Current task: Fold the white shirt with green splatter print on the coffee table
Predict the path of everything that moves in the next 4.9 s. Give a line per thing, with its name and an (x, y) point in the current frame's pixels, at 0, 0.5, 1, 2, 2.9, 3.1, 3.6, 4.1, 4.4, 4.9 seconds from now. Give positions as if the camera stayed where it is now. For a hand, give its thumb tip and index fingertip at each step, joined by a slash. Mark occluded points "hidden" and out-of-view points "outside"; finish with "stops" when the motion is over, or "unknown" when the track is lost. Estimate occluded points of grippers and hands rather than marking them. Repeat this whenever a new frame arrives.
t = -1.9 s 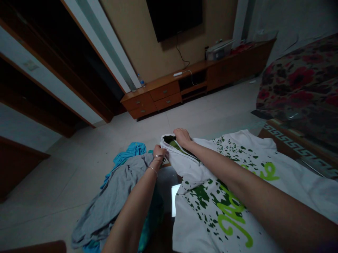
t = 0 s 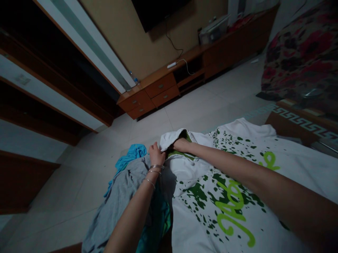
white hooded shirt with green splatter print: (246, 200) (247, 200) (247, 199) (316, 239) outside outside outside outside outside outside
left hand: (163, 152)/(158, 142) (159, 159)/(162, 146) (163, 155)/(165, 157) (191, 135)/(192, 129) outside outside/(255, 234) (183, 224)/(184, 229) outside outside outside

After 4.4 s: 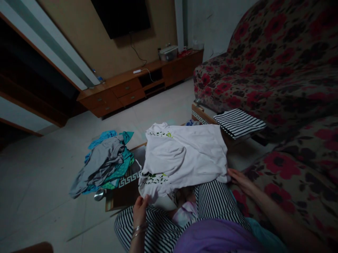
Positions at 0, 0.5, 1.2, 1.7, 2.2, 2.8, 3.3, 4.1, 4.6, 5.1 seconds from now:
white hooded shirt with green splatter print: (185, 156) (190, 165) (190, 170) (185, 167) (187, 167) (182, 166) (185, 162) (190, 138) (190, 140) (185, 138)
left hand: (148, 195)/(148, 196) (145, 205)/(136, 198) (149, 221)/(149, 212) (149, 231)/(151, 214) (148, 226)/(151, 215) (143, 221)/(149, 214) (145, 208)/(147, 205) (146, 123)/(146, 124) (145, 129)/(144, 133) (152, 128)/(150, 130)
right hand: (227, 170)/(225, 169) (241, 178)/(242, 169) (163, 176)/(160, 175) (140, 180)/(134, 180) (128, 178)/(127, 176) (216, 186)/(211, 180) (233, 188)/(226, 181) (219, 124)/(216, 126) (213, 127)/(212, 126) (214, 127)/(212, 128)

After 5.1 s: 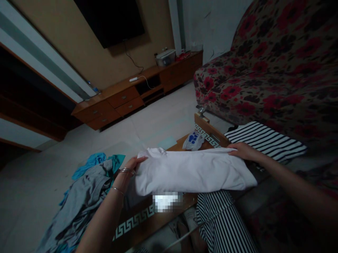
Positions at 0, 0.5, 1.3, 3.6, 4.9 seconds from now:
white hooded shirt with green splatter print: (190, 171) (193, 170) (193, 171) (187, 210) (157, 245)
left hand: (146, 158)/(144, 159) (149, 151)/(152, 146) (163, 154)/(165, 153) outside/(129, 242) outside
right hand: (230, 153)/(227, 153) (224, 151)/(225, 151) (225, 149)/(225, 148) (226, 176)/(222, 169) (118, 234)/(121, 229)

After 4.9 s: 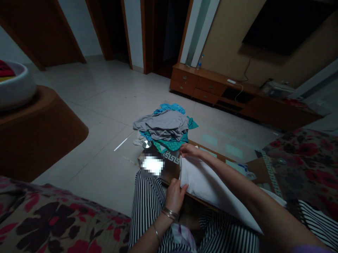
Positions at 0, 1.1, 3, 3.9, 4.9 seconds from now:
white hooded shirt with green splatter print: (219, 188) (232, 192) (234, 192) (234, 194) (244, 194)
left hand: (185, 185)/(184, 190) (184, 155)/(183, 153) (186, 152)/(185, 149) (184, 156)/(185, 154) (202, 170)/(205, 167)
right hand: (182, 156)/(183, 156) (211, 155)/(210, 153) (210, 156)/(212, 151) (212, 160)/(211, 159) (222, 168)/(217, 166)

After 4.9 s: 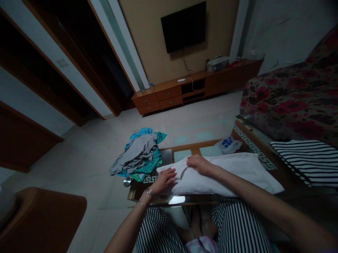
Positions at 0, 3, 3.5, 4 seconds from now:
white hooded shirt with green splatter print: (217, 176) (182, 183) (178, 184) (179, 182)
right hand: (190, 164)/(186, 165) (185, 164)/(187, 162) (163, 172)/(164, 169) (156, 178)/(159, 181)

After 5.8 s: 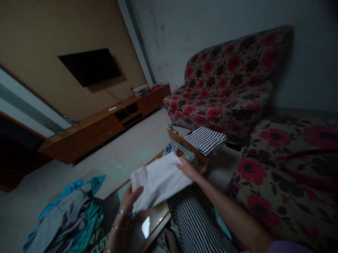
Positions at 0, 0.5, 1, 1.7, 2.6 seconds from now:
white hooded shirt with green splatter print: (160, 180) (199, 129) (204, 135) (206, 133) (204, 137)
left hand: (143, 187)/(140, 184) (186, 120)/(186, 118) (191, 125)/(190, 123) (199, 139)/(199, 139) unknown
right hand: (177, 165)/(177, 164) (213, 137)/(216, 133) (215, 136)/(218, 134) (224, 128)/(225, 129) (203, 121)/(202, 121)

